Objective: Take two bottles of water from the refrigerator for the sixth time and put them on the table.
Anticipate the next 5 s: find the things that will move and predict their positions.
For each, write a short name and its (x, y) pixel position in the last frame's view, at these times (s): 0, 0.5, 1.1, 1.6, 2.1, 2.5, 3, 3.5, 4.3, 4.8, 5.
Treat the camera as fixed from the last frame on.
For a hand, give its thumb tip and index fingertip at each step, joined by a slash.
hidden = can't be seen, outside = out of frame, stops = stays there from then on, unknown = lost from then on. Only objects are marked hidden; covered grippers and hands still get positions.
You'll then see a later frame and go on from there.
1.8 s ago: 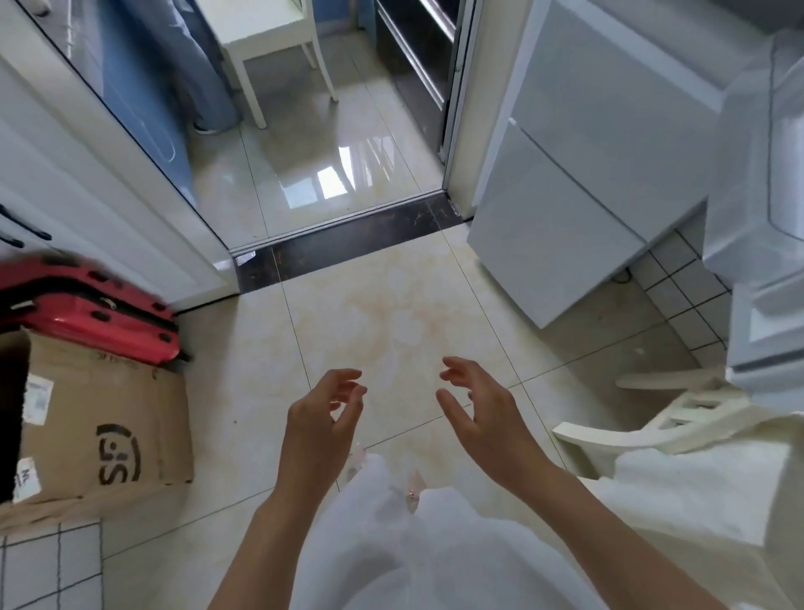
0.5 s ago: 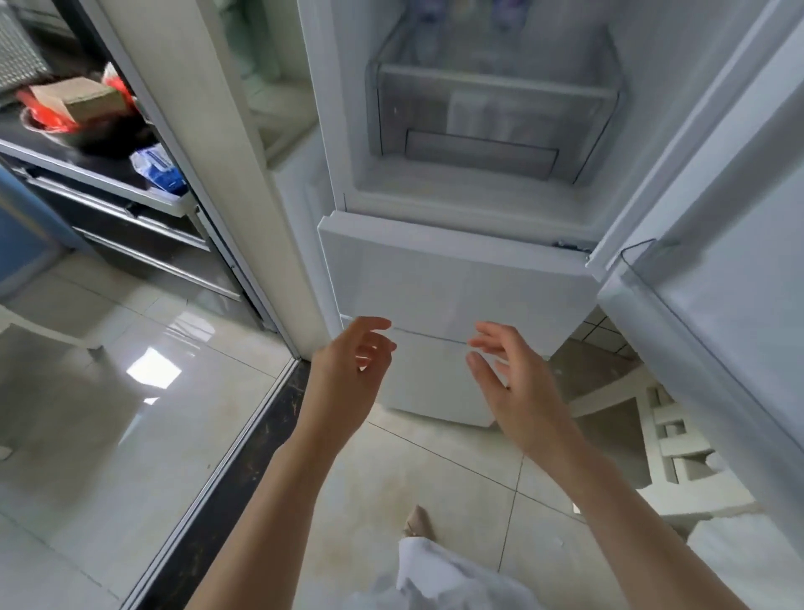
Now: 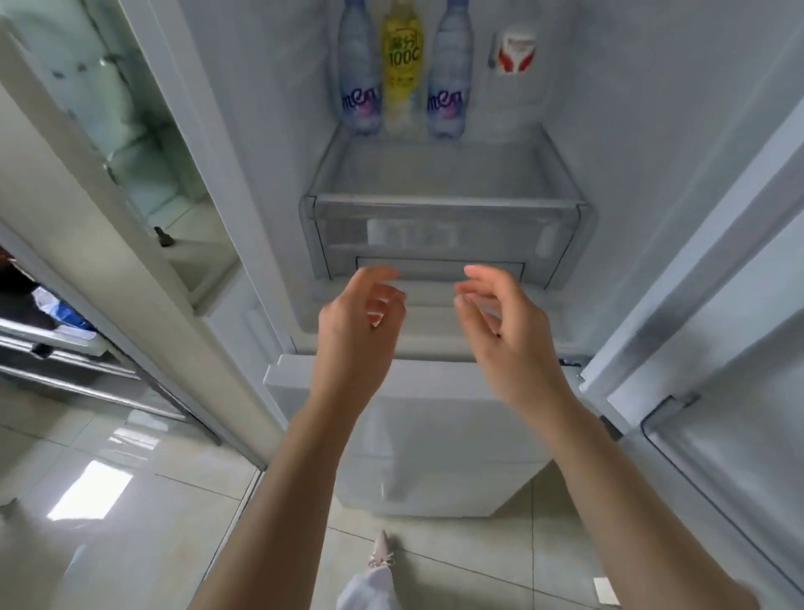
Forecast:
blue-capped tinted water bottle: (448, 73) (448, 73) (448, 73) (452, 87) (456, 84) (455, 86) (505, 226) outside outside outside outside
clear water bottle with red-white label: (515, 53) (515, 53) (515, 53) (516, 44) (522, 52) (531, 54) (593, 273) outside hidden hidden hidden
left hand: (395, 293)/(400, 275) (408, 124)/(407, 104) (468, 96)/(444, 55) (472, 89)/(437, 58) (484, 70)/(436, 39) (470, 71)/(435, 43) (480, 262)/(470, 185) outside unknown
right hand: (459, 295)/(464, 268) (470, 120)/(492, 99) (493, 78)/(536, 59) (491, 71)/(521, 55) (500, 71)/(530, 57) (501, 74)/(542, 56) (529, 282)/(598, 286) outside unknown

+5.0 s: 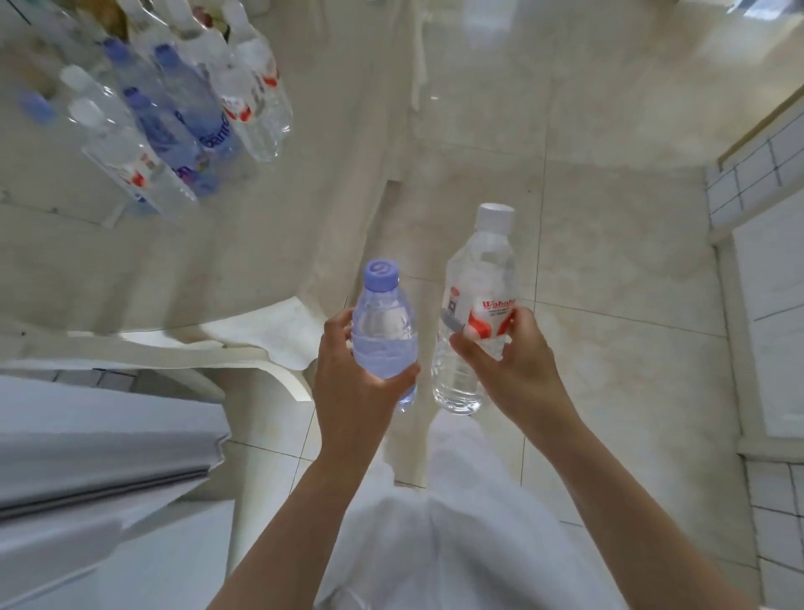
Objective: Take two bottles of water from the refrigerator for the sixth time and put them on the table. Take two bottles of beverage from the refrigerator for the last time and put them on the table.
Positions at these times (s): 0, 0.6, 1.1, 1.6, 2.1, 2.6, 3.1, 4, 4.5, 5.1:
blue-capped tinted water bottle: (384, 335) (336, 216) (221, 186) (194, 191) (208, 206) (213, 209) (213, 210) (194, 207) stops
clear water bottle with red-white label: (475, 311) (399, 133) (247, 89) (194, 106) (205, 132) (209, 124) (210, 126) (220, 132) (220, 132) hidden
left hand: (423, 362)/(362, 314) (379, 206)/(315, 191) (249, 158)/(197, 163) (215, 158)/(164, 162) (222, 162)/(175, 172) (223, 168)/(174, 175) (224, 172)/(175, 183) (365, 239)/(349, 241) (523, 391)/(509, 395) outside
right hand: (456, 329)/(484, 305) (397, 169)/(408, 144) (266, 132)/(269, 103) (215, 150)/(214, 117) (225, 167)/(221, 136) (224, 164)/(213, 121) (218, 161)/(223, 130) (371, 192)/(349, 186) (471, 308)/(440, 314) outside

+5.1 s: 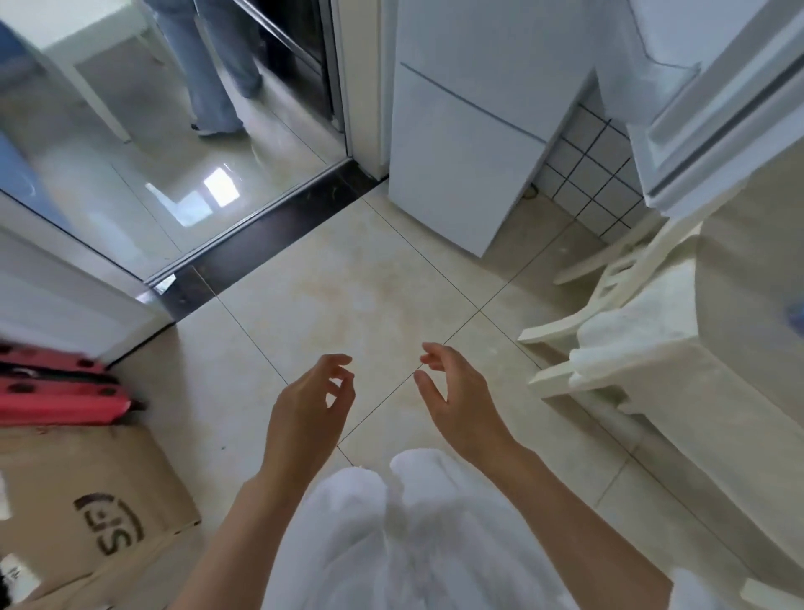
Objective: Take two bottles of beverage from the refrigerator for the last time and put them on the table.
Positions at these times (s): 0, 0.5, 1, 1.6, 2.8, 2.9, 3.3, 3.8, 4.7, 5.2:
left hand: (347, 380)/(350, 362) (330, 226)/(336, 215) (375, 61)/(381, 53) outside outside outside outside outside outside (510, 4)/outside
right hand: (419, 369)/(422, 343) (397, 227)/(403, 213) (435, 52)/(445, 44) outside outside outside outside outside outside (508, 8)/(550, 4)

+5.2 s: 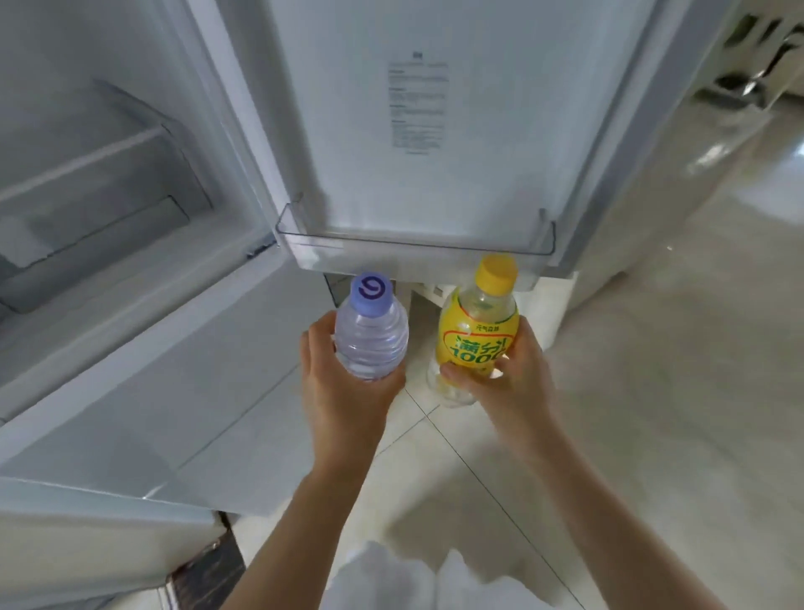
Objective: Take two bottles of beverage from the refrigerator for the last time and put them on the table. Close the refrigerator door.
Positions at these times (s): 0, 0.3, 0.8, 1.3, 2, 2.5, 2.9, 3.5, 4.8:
blue-capped tinted water bottle: (371, 330) (635, 384) (712, 329) (702, 227) (744, 173) (666, 148) (653, 150) (650, 160) (648, 165)
yellow drink bottle: (476, 333) (731, 405) outside (789, 229) (788, 169) (706, 125) (671, 137) (670, 143) (666, 148)
left hand: (411, 364)/(355, 316) (641, 425)/(597, 376) (720, 368)/(670, 330) (705, 265)/(667, 239) (754, 193)/(708, 194) (675, 166)/(647, 164) (658, 165)/(637, 158) (656, 168)/(631, 167) (730, 194)/(729, 183)
right hand: (437, 370)/(476, 328) (663, 430)/(702, 393) (762, 371)/(787, 358) (759, 248)/(767, 249) (766, 195)/(780, 180) (691, 150)/(698, 137) (662, 159)/(662, 142) (659, 164)/(663, 146) (722, 164)/(697, 167)

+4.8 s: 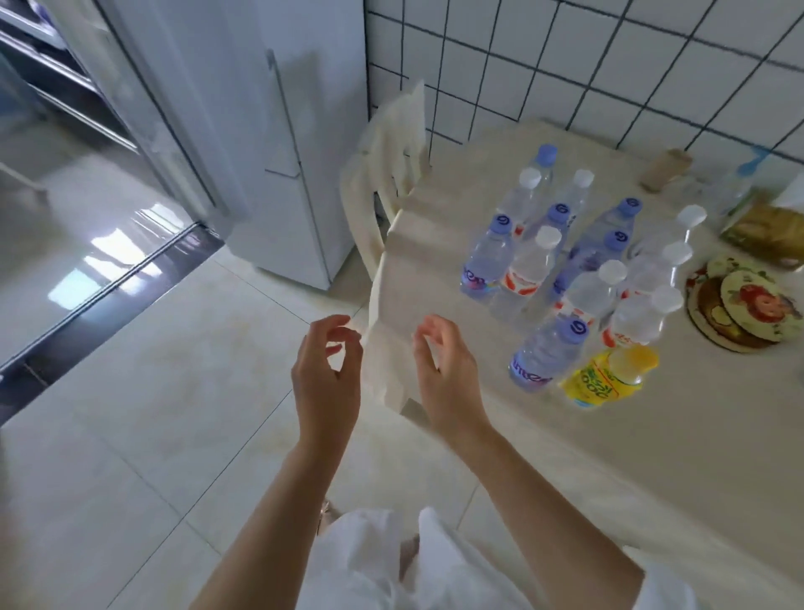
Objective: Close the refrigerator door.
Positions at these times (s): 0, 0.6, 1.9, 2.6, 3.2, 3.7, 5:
white upper refrigerator door: (138, 101) (138, 101) outside outside outside outside outside
left hand: (348, 338)/(349, 321) (189, 220)/(177, 205) outside/(5, 105) outside outside outside outside
right hand: (414, 332)/(419, 317) (208, 166)/(230, 152) outside/(11, 15) outside outside outside (82, 26)/outside

